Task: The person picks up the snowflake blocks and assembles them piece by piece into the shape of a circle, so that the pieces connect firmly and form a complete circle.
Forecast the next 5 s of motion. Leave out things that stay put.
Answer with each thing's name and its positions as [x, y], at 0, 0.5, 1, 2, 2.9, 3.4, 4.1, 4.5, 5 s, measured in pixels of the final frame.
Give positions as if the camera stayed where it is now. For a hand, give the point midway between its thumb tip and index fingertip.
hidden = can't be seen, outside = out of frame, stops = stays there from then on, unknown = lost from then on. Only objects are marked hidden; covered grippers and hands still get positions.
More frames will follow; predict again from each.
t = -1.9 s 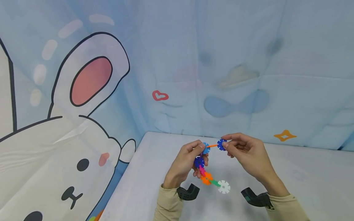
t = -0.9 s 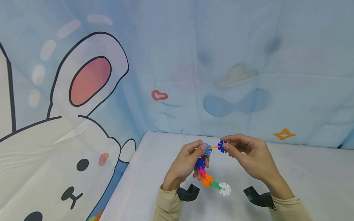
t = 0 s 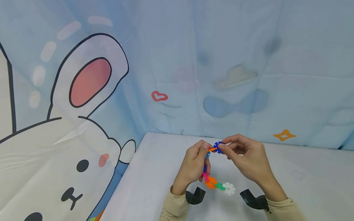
dark blue snowflake block: [218, 147] [216, 148] [213, 147] [211, 146] [211, 146] [208, 143] [213, 145] [212, 146] [214, 148]
brown snowflake block: hidden hidden hidden [234, 156] [232, 159] [222, 142] [222, 144] [221, 146] [222, 148]
left hand: [220, 147] [218, 147] [217, 147] [217, 146] [216, 145] [214, 142] [219, 144] [219, 145] [221, 147]
right hand: [229, 145] [227, 145] [228, 143] [243, 158] [242, 157] [234, 141] [233, 144] [233, 146] [232, 147]

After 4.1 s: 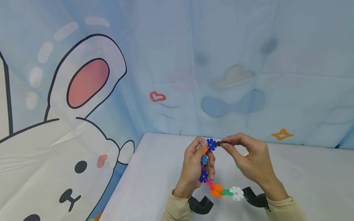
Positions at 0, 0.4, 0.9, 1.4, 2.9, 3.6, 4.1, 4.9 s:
dark blue snowflake block: [211, 145] [210, 145] [212, 148] [207, 145] [206, 147] [208, 149] [208, 149] [208, 156]
brown snowflake block: [220, 144] [219, 145] [220, 148] [215, 143] [213, 145] [215, 147] [215, 148] [212, 151]
light green snowflake block: [240, 165] [240, 165] [240, 165] [240, 165] [224, 143] [223, 145] [222, 145] [219, 148]

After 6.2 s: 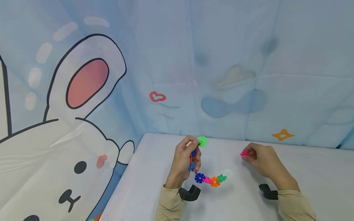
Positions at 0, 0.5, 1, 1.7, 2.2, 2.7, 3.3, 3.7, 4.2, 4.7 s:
multicolored snowflake block chain: [200, 177] [203, 179] [206, 181] [209, 184] [206, 182] [200, 180] [202, 180] [202, 180] [204, 181] [205, 182]
dark blue snowflake block: [194, 152] [196, 153] [200, 156] [203, 158] [200, 157] [191, 155] [193, 156] [193, 156] [196, 157] [197, 158]
light green snowflake block: [202, 141] [205, 141] [209, 143] [213, 145] [209, 146] [199, 143] [201, 143] [201, 143] [203, 144] [205, 145]
pink snowflake block: [245, 154] [223, 143] [219, 145] [222, 146] [217, 147] [208, 142] [209, 143] [209, 143] [212, 144] [213, 145]
yellow snowflake block: [248, 156] [248, 156] [248, 156] [248, 156] [248, 156] [248, 156] [250, 158] [243, 154] [227, 143] [222, 146]
left hand: [208, 142] [211, 142] [215, 143] [217, 145] [215, 145] [205, 143] [208, 143] [208, 143] [210, 144] [212, 144]
right hand: [251, 156] [234, 144] [230, 147] [234, 147] [228, 147] [267, 151] [258, 157] [252, 151] [237, 141] [232, 143]

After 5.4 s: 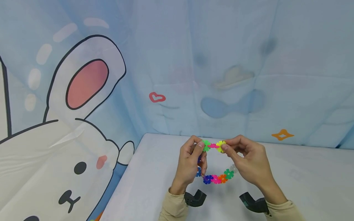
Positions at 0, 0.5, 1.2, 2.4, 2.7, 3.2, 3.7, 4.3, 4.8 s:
multicolored snowflake block chain: [207, 179] [209, 180] [206, 183] [212, 183] [215, 183] [216, 183] [218, 187] [220, 180] [217, 171]
dark blue snowflake block: [199, 160] [198, 163] [194, 166] [197, 167] [197, 167] [199, 168] [202, 171] [200, 168] [194, 164]
light green snowflake block: [206, 145] [204, 150] [197, 154] [199, 154] [199, 154] [200, 155] [203, 157] [199, 154] [190, 150]
pink snowflake block: [213, 145] [211, 149] [201, 148] [205, 148] [204, 146] [204, 147] [208, 149] [203, 145] [191, 142]
yellow snowflake block: [221, 147] [218, 147] [207, 145] [210, 144] [209, 143] [209, 142] [212, 145] [206, 141] [195, 135]
emerald green snowflake block: [261, 159] [261, 159] [260, 160] [232, 140] [224, 143] [220, 145] [221, 147] [215, 141] [204, 134]
left hand: [214, 145] [214, 146] [211, 144] [215, 144] [214, 144] [214, 143] [218, 144] [211, 141] [201, 138]
right hand: [231, 145] [228, 145] [271, 154] [243, 142] [234, 146] [231, 148] [232, 148] [235, 138] [235, 141]

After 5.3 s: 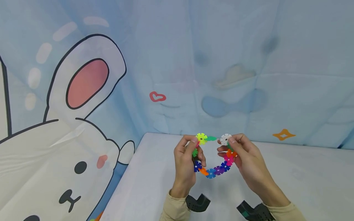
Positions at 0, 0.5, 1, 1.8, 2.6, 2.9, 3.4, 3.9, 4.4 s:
multicolored snowflake block chain: [218, 171] [220, 171] [221, 171] [222, 172] [234, 165] [235, 174] stops
dark blue snowflake block: [197, 166] [198, 167] [198, 167] [201, 167] [216, 156] [220, 163] stops
brown snowflake block: hidden hidden hidden hidden [216, 148] [222, 156] [224, 159] stops
light green snowflake block: [195, 152] [196, 155] [196, 155] [199, 154] [216, 142] [223, 151] [225, 156] stops
pink snowflake block: [197, 144] [199, 146] [199, 147] [201, 147] [221, 137] [229, 149] [231, 153] stops
yellow snowflake block: [201, 138] [203, 141] [202, 142] [205, 141] [226, 134] [235, 147] [237, 153] stops
emerald green snowflake block: [211, 139] [213, 141] [213, 142] [215, 142] [234, 136] [242, 151] [243, 155] stops
left hand: [207, 140] [209, 142] [209, 143] [210, 140] [227, 156] [229, 163] [232, 163] stops
right hand: [235, 139] [235, 141] [235, 140] [234, 141] [251, 136] [257, 153] [263, 158] stops

